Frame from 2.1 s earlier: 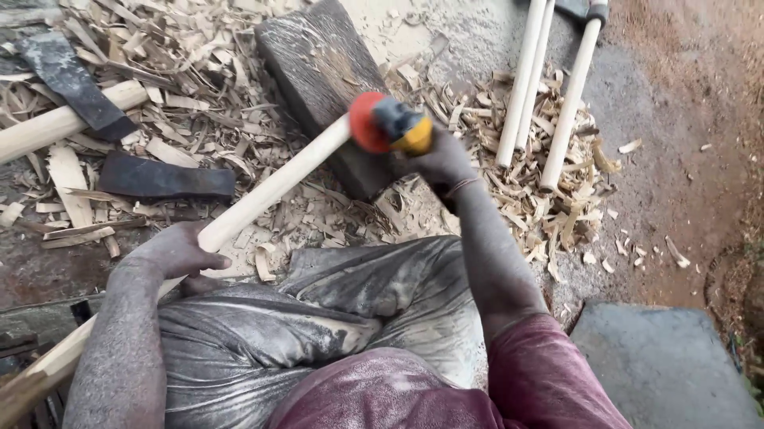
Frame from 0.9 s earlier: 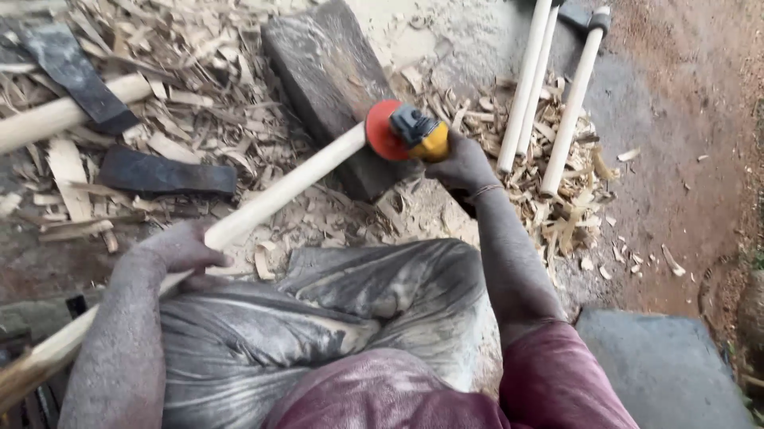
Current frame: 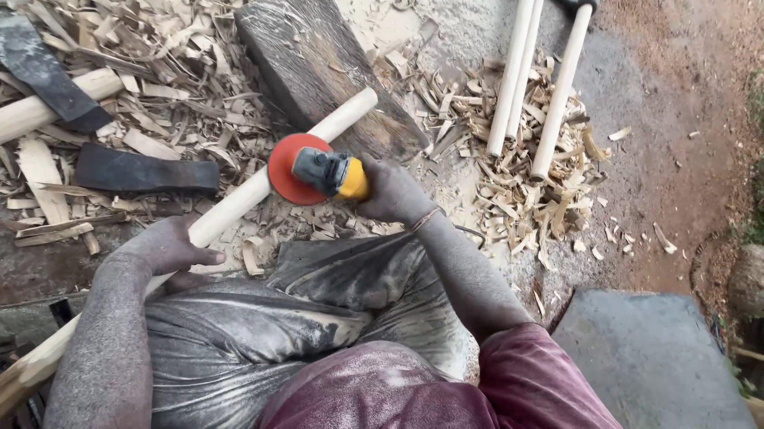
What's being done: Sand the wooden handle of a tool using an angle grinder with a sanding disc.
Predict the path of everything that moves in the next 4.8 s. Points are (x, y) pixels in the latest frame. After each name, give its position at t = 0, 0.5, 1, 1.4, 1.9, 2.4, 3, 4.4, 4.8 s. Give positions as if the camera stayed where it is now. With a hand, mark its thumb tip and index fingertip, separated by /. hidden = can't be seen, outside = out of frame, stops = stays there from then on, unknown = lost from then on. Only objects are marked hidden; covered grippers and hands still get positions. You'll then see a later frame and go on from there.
pale wooden handle with a rough brown end: (203, 230) (210, 228) (211, 227) (218, 230) (224, 230) (236, 220) (242, 218) (233, 215) (233, 212)
yellow angle grinder with orange sanding disc: (346, 179) (366, 168) (387, 140) (404, 125) (391, 130) (362, 175) (375, 162) (429, 135) (407, 151)
left hand: (225, 262)/(209, 228) (226, 254)/(209, 232) (221, 257)/(220, 213) (229, 262)/(221, 236) (236, 259)/(227, 229) (242, 242)/(233, 220) (249, 236)/(227, 219) (246, 230)/(237, 212) (241, 235)/(229, 215)
right hand: (363, 207)/(362, 167) (378, 193)/(380, 156) (382, 171)/(395, 134) (395, 154)/(408, 117) (377, 154)/(399, 127) (375, 205)/(376, 165) (389, 190)/(389, 157) (425, 164)/(441, 127) (409, 182)/(416, 144)

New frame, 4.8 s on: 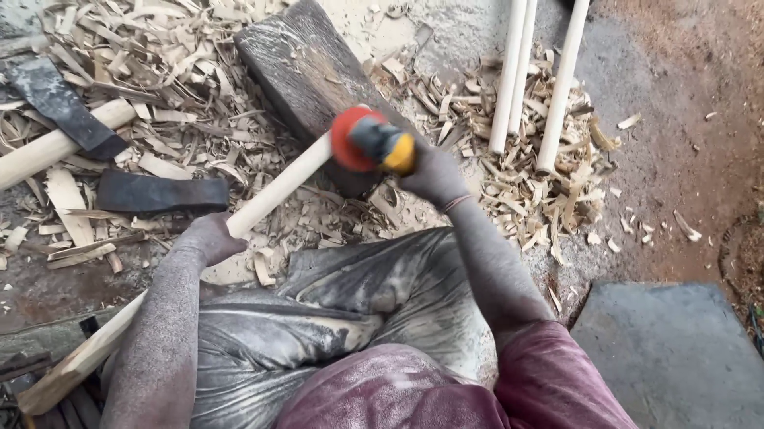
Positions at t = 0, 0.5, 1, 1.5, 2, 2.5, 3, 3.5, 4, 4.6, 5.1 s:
pale wooden handle with a rough brown end: (234, 228) (231, 226) (237, 220) (284, 208) (276, 203) (283, 196) (281, 198) (283, 196) (287, 198) (278, 203) (278, 199)
yellow angle grinder with orange sanding disc: (398, 153) (397, 150) (458, 139) (479, 200) (473, 206) (470, 200) (482, 205) (480, 210) stops
left hand: (244, 249)/(231, 231) (253, 248)/(237, 231) (253, 231)/(241, 198) (316, 210)/(299, 198) (302, 212)/(290, 193) (313, 204)/(293, 195) (327, 208)/(304, 187) (330, 201)/(311, 190) (320, 201)/(296, 191) (309, 207)/(285, 186) (309, 201)/(290, 186)
right hand: (402, 183)/(406, 144) (399, 181)/(407, 148) (444, 161)/(461, 135) (478, 199)/(467, 196) (471, 202)/(457, 201) (470, 198)/(455, 200) (482, 205)/(470, 193) (481, 204)/(467, 194) (476, 205)/(459, 203) stops

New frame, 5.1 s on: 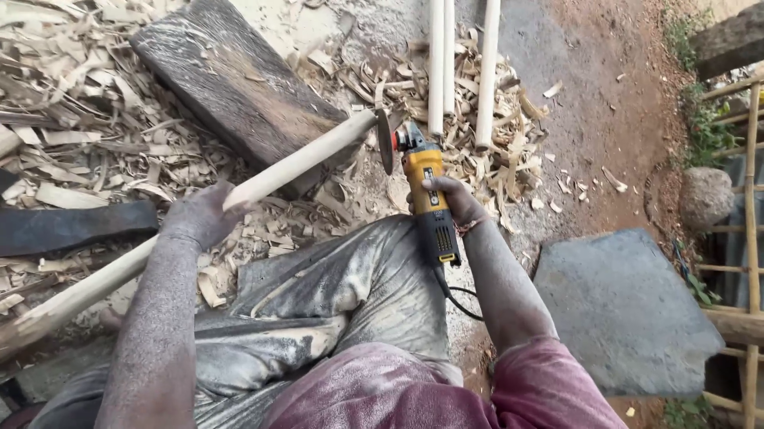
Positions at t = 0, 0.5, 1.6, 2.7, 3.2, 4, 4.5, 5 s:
pale wooden handle with a rough brown end: (215, 211) (218, 214) (216, 207) (208, 211) outside outside outside outside
yellow angle grinder with orange sanding disc: (427, 185) (430, 179) (430, 174) (411, 197) (419, 165) (407, 164) (407, 161) (385, 173)
left hand: (250, 207)/(227, 194) (255, 206)/(229, 202) (256, 200)/(232, 192) (230, 217)/(210, 192) (25, 110)/outside outside outside outside
right hand: (425, 183)/(409, 178) (427, 178)/(416, 175) (428, 175)/(417, 174) (410, 197)/(399, 185) (416, 164)/(400, 148) (409, 165)/(390, 153) (406, 165)/(390, 158) (380, 179)/(369, 158)

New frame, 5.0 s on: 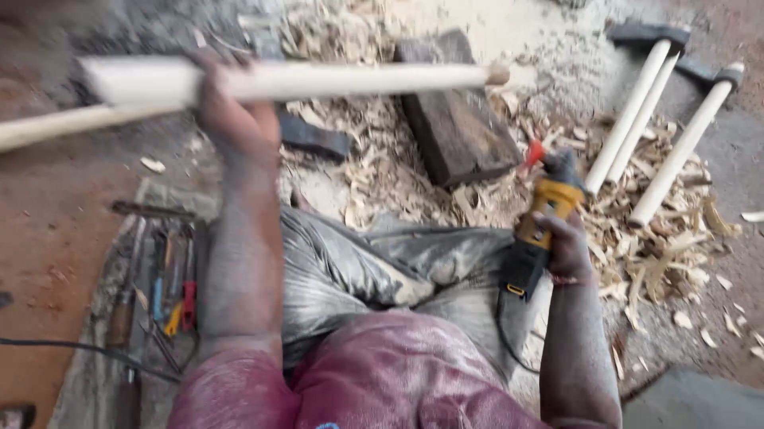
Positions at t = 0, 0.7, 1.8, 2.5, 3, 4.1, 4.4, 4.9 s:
pale wooden handle with a rough brown end: (310, 80) (324, 137) (335, 135) (340, 141) (345, 142) (342, 144) stops
yellow angle grinder with orange sanding disc: (549, 212) (373, 173) (366, 178) (400, 169) (449, 154) (433, 167) (448, 158) (434, 159)
left hand: (210, 65)/(207, 52) (250, 150)/(241, 151) (247, 153)/(250, 152) (249, 152)/(252, 152) (261, 158)/(251, 155) (244, 156)/(250, 155) stops
right hand: (544, 214)/(540, 195) (369, 200)/(380, 164) (365, 203)/(371, 158) (399, 192)/(411, 158) (438, 178)/(456, 151) (426, 195)/(445, 157) (437, 184)/(452, 152) (421, 188)/(434, 148)

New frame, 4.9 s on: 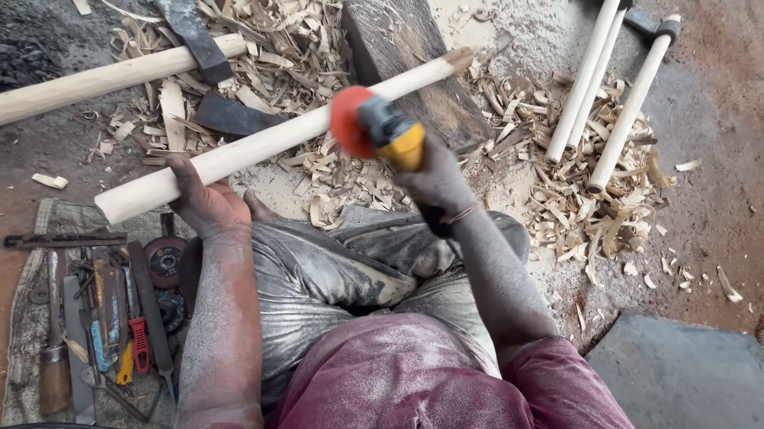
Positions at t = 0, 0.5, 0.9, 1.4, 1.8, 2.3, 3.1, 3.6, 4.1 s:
pale wooden handle with a rough brown end: (289, 133) (284, 135) (281, 137) (287, 143) (317, 145) (329, 150) (324, 153) (340, 144) (340, 149)
yellow angle grinder with orange sanding disc: (403, 149) (362, 167) (423, 133) (431, 143) (474, 139) (457, 143) (377, 175) (448, 133) (456, 131)
left hand: (179, 163)/(176, 156) (172, 157)/(181, 155) (173, 163)/(169, 153) (149, 183)/(166, 168) (103, 232)/(151, 198) (233, 229)/(211, 206) (236, 223)/(223, 202) (246, 228)/(231, 209) (241, 218)/(221, 202)
right hand: (393, 183)/(402, 136) (370, 199)/(378, 157) (412, 159)/(423, 124) (419, 171)/(432, 125) (460, 167)/(475, 130) (448, 170)/(460, 134) (380, 209)/(384, 169) (441, 163)/(444, 124) (451, 161)/(456, 126)

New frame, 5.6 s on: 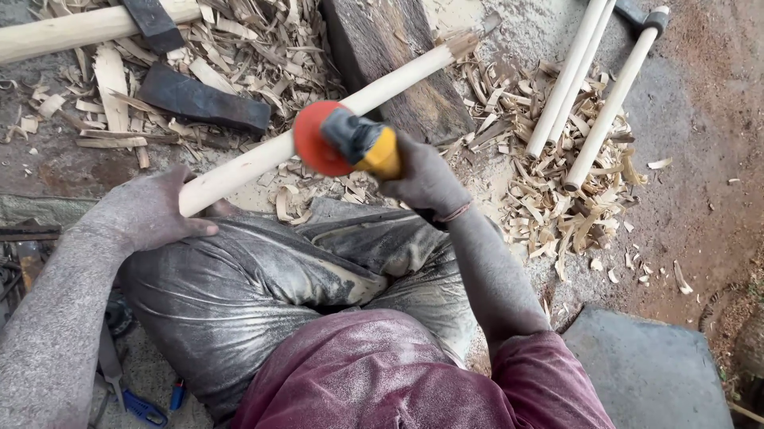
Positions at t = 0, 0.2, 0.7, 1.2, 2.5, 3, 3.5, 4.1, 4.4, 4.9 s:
yellow angle grinder with orange sanding disc: (377, 155) (434, 126) (369, 155) (403, 134) (404, 133) (397, 133) (352, 154) (391, 130) (335, 162) (473, 122)
left hand: (214, 233)/(188, 191) (207, 230)/(189, 195) (211, 233)/(198, 194) (204, 226)/(201, 195) (201, 230)/(193, 190) (205, 215)/(198, 186) (204, 226)/(213, 205) (219, 218)/(211, 188) (208, 217)/(214, 184) (289, 174)/(267, 145)
right hand: (383, 190)/(388, 146) (428, 158)/(437, 121) (380, 192)/(379, 151) (403, 168)/(408, 117) (406, 167)/(413, 123) (396, 172)/(402, 119) (360, 190)/(364, 145) (388, 163)/(392, 120) (347, 192)/(350, 154) (457, 151)/(474, 112)

